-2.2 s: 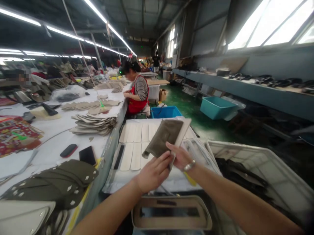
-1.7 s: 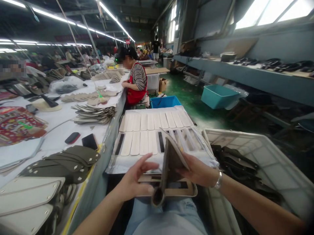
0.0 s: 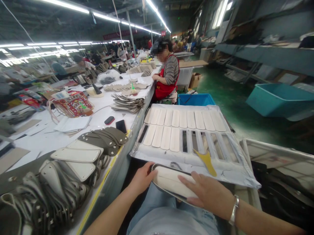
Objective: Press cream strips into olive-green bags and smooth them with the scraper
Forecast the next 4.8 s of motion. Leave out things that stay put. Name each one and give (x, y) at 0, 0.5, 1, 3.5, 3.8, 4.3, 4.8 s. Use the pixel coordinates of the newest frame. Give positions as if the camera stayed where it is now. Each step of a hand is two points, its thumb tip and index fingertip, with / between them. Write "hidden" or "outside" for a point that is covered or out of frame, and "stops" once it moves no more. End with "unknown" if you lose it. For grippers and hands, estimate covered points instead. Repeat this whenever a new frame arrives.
olive bag insert with cream base: (175, 182) (176, 179) (192, 183) (201, 186) (189, 185) (181, 182) (184, 183)
olive-green bag shell with handle: (173, 193) (176, 189) (189, 171) (203, 199) (192, 200) (185, 197) (189, 196)
left hand: (156, 171)/(156, 165) (156, 169)/(164, 163) (188, 194)/(190, 177) (178, 183)/(175, 170) (156, 171)/(156, 172) (153, 171)/(151, 179) (154, 170)/(151, 177)
right hand: (190, 198)/(179, 178) (186, 193)/(176, 171) (214, 176)/(206, 162) unknown

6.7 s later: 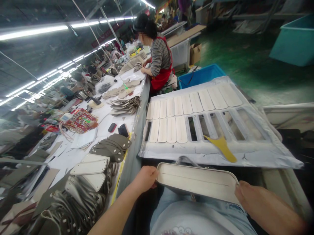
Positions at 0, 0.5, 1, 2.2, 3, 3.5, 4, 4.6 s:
olive bag insert with cream base: (197, 182) (196, 182) (201, 181) (183, 181) (181, 181) (199, 180) (219, 179) (180, 180)
olive-green bag shell with handle: (195, 193) (195, 193) (200, 192) (187, 169) (184, 168) (198, 170) (215, 172) (186, 168)
left hand: (158, 171)/(156, 179) (156, 166)/(155, 173) (161, 168)/(156, 173) (224, 215)/(227, 187) (225, 214)/(226, 184) (312, 219)/outside (250, 202)/(262, 196) (228, 226)/(227, 190)

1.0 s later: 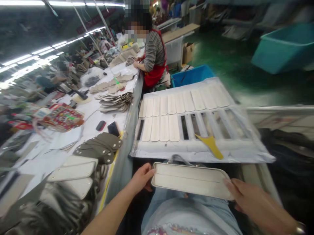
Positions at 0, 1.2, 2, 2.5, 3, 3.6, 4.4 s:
olive bag insert with cream base: (191, 180) (174, 181) (172, 180) (189, 179) (208, 177) (171, 180) hidden
olive-green bag shell with handle: (190, 191) (178, 168) (175, 167) (188, 169) (204, 170) (177, 168) hidden
left hand: (152, 169)/(147, 174) (212, 212)/(215, 184) (213, 210)/(214, 181) (280, 207)/(292, 201) (233, 196)/(242, 190) (216, 222)/(215, 187) (296, 218)/outside
right hand: (225, 182)/(227, 192) (223, 183)/(227, 191) (223, 190)/(224, 193) unknown

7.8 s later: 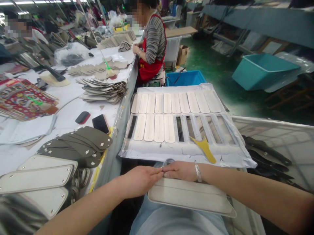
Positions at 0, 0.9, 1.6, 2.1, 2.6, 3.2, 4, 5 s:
olive bag insert with cream base: (189, 195) (192, 195) (190, 196) (186, 196) (182, 194) (189, 193) (182, 191) (189, 195)
olive-green bag shell with handle: (189, 206) (194, 184) (196, 187) (176, 212) (200, 213) (197, 211) (187, 207) (192, 213)
left hand: (155, 182)/(165, 175) (225, 231)/(224, 230) (220, 216)/(218, 218) (220, 214)/(219, 220) (205, 216)/(208, 207) (189, 206)/(192, 203) (166, 200)/(168, 203) (156, 197)/(162, 180)
right hand: (165, 175)/(161, 178) (248, 233)/(239, 227) (245, 225)/(240, 225) (234, 218)/(242, 228) (222, 211)/(218, 232) (202, 207)/(195, 217) (180, 199)/(173, 207) (162, 213)/outside

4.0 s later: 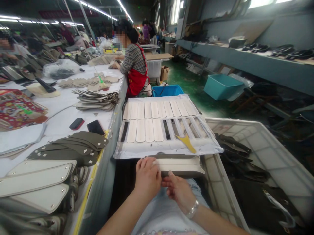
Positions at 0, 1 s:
left hand: (159, 172)/(160, 174) (151, 172)/(154, 157)
right hand: (169, 171)/(164, 179) (156, 179)/(158, 201)

